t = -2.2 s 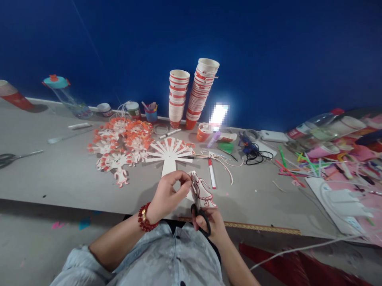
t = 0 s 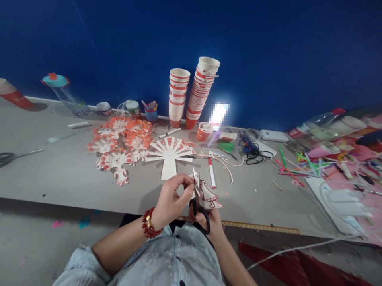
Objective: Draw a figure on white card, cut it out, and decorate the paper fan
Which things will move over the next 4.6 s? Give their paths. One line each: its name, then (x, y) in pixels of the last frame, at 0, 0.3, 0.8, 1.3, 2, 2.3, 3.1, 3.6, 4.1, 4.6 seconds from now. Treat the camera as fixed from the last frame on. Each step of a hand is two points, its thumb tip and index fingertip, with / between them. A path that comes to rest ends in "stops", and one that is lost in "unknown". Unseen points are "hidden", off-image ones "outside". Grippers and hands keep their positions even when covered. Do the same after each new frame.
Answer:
white card with red drawn figure: (206, 196) (203, 196) (205, 195) (205, 194) (206, 193) (206, 192) (206, 191) (207, 186) (206, 182) (206, 179)
left hand: (190, 185)/(191, 191) (190, 179)/(192, 179) (189, 179)/(190, 183) (188, 180)/(189, 183) (187, 180)/(188, 184) (188, 180)/(189, 185) (188, 181)/(188, 184) (187, 182)/(187, 186) (187, 183)/(186, 189) (188, 184)/(187, 190)
right hand: (196, 215)/(190, 211) (196, 216)/(194, 214) (198, 218)/(191, 205) (197, 218)/(192, 216) (198, 219)/(189, 209) (197, 220)/(188, 200) (197, 217)/(188, 192) (199, 218)/(195, 219) stops

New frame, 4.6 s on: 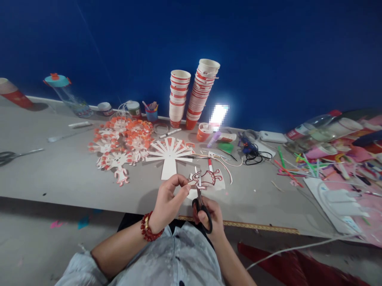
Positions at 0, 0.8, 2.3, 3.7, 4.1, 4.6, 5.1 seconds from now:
white card with red drawn figure: (206, 179) (207, 179) (201, 178) (199, 177) (196, 176) (195, 179) (194, 179)
left hand: (188, 184)/(187, 190) (191, 184)/(190, 189) (194, 186)/(189, 195) (194, 187)/(191, 194) (195, 188)/(192, 193) (191, 184)/(189, 190) (191, 184)/(190, 189)
right hand: (199, 213)/(197, 218) (201, 220)/(198, 218) stops

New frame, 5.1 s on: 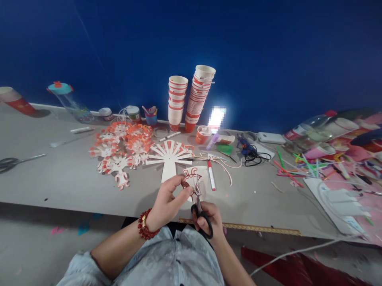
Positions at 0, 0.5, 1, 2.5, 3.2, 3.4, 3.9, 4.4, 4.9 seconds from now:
left hand: (190, 186)/(189, 191) (190, 186)/(192, 190) (190, 186)/(191, 191) (188, 184)/(190, 186) (186, 181)/(191, 182) stops
right hand: (200, 222)/(196, 223) (198, 222)/(196, 223) (198, 220)/(197, 223) (193, 217)/(193, 220) (193, 218)/(192, 220) (193, 219)/(191, 221) (193, 217)/(192, 220) (191, 215)/(192, 220) (191, 215)/(189, 219)

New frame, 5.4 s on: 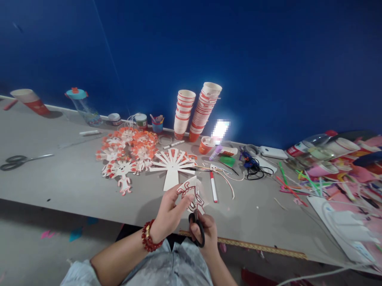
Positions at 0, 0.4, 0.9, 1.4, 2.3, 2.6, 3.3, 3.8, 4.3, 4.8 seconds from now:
black-handled scissors: (196, 220) (196, 221) (196, 221) (196, 219) (202, 221) (204, 222) stops
white card with red drawn figure: (192, 195) (193, 198) (194, 197) (194, 196) (192, 201) stops
left hand: (191, 193)/(195, 192) (194, 196)/(196, 197) (195, 196)/(197, 198) (195, 195)/(198, 194) (191, 194)/(194, 197) (192, 196)/(196, 198) (195, 199)/(199, 202) stops
right hand: (191, 224)/(191, 230) (193, 224)/(192, 230) (193, 222)/(191, 227) (192, 219)/(190, 226) (200, 231)/(198, 235) (204, 232)/(201, 236) (204, 234)/(200, 235) (204, 234)/(200, 236) (205, 233)/(202, 235) (205, 232)/(204, 235)

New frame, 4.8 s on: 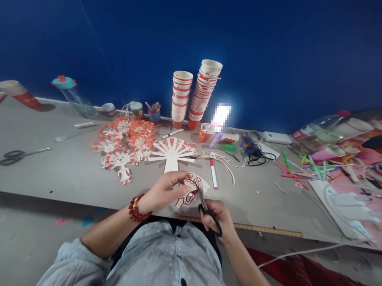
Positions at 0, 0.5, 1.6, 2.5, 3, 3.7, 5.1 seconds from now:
right hand: (204, 217)/(204, 220) (203, 218)/(205, 222) (202, 218)/(210, 222) (204, 221)/(205, 222) (203, 220)/(208, 221) (203, 223)/(203, 222) (204, 219)/(197, 213)

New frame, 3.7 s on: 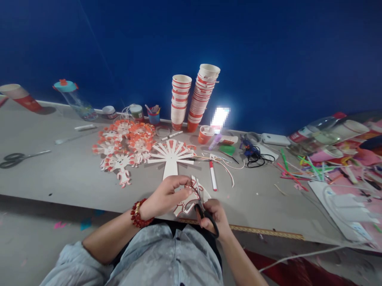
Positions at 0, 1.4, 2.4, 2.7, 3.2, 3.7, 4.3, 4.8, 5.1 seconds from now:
white card with red drawn figure: (192, 197) (194, 199) (196, 200) (198, 201) (199, 201) (197, 203) (197, 205) (198, 206) (199, 208)
right hand: (202, 224)/(202, 224) (203, 220)/(196, 215) (210, 226)/(198, 221) (209, 225)/(198, 220) (206, 224)/(198, 221) (205, 226)/(197, 220) (205, 226)/(197, 224) (205, 228)/(194, 226) (210, 228)/(197, 227)

